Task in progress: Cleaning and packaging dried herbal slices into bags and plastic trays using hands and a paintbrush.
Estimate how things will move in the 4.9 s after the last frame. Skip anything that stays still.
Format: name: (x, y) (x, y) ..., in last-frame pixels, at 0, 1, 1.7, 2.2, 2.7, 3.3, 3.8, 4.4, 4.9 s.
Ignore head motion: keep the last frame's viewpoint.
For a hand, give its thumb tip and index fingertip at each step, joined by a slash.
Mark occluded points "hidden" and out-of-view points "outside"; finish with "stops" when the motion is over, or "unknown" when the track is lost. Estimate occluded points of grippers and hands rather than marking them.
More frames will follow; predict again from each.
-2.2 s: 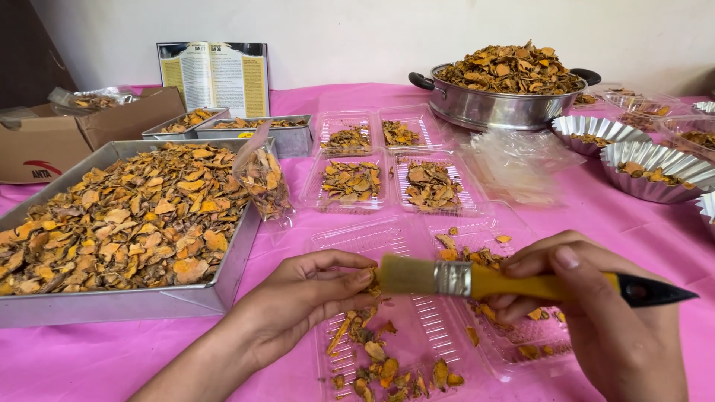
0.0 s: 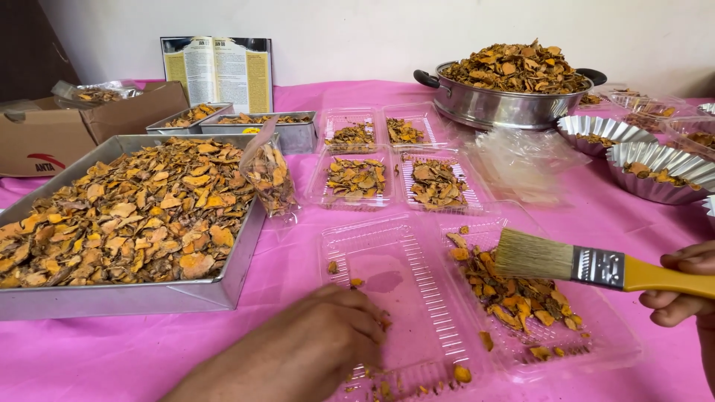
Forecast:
yellow-handled paintbrush: hidden (616, 289) (531, 298) (520, 300) (685, 280) (660, 282) (627, 291) (643, 302) (683, 315)
pinch of dried herbal slices: (382, 324) (371, 351) (390, 296) (386, 287) hidden hidden hidden hidden hidden
small bunch of dried herbal slices: hidden hidden (382, 340) (382, 340) (382, 340) (382, 340) (382, 358) (369, 313) (503, 267)
left hand: (366, 367)/(378, 377) (349, 357)/(339, 361) (388, 301)/(394, 277) (384, 277)/(389, 261) (523, 233)/(528, 219) (376, 377)/(427, 328) (380, 363)/(375, 374) (367, 334)/(381, 337) (500, 263)/(508, 264)

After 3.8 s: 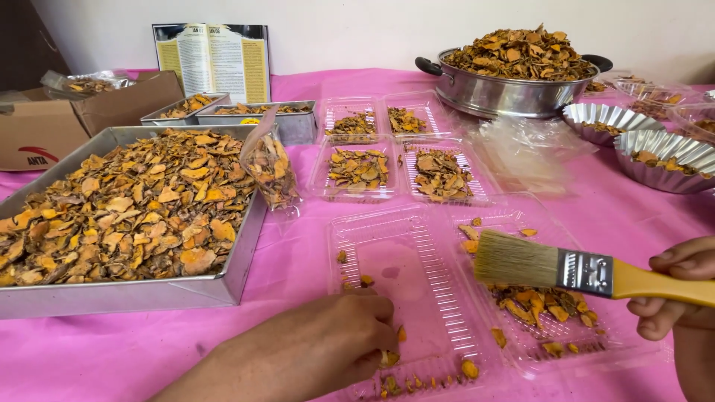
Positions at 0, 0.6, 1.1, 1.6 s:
yellow-handled paintbrush: (631, 280) (648, 291) (686, 303) (671, 273)
small bunch of dried herbal slices: (387, 354) (372, 308) (511, 259) hidden
left hand: (384, 358)/(378, 369) (370, 329)/(385, 332) (506, 255)/(515, 255) (366, 333)/(366, 335)
right hand: (664, 329)/(651, 322) (711, 319)/(670, 327) outside/(691, 319) (698, 303)/(709, 266)

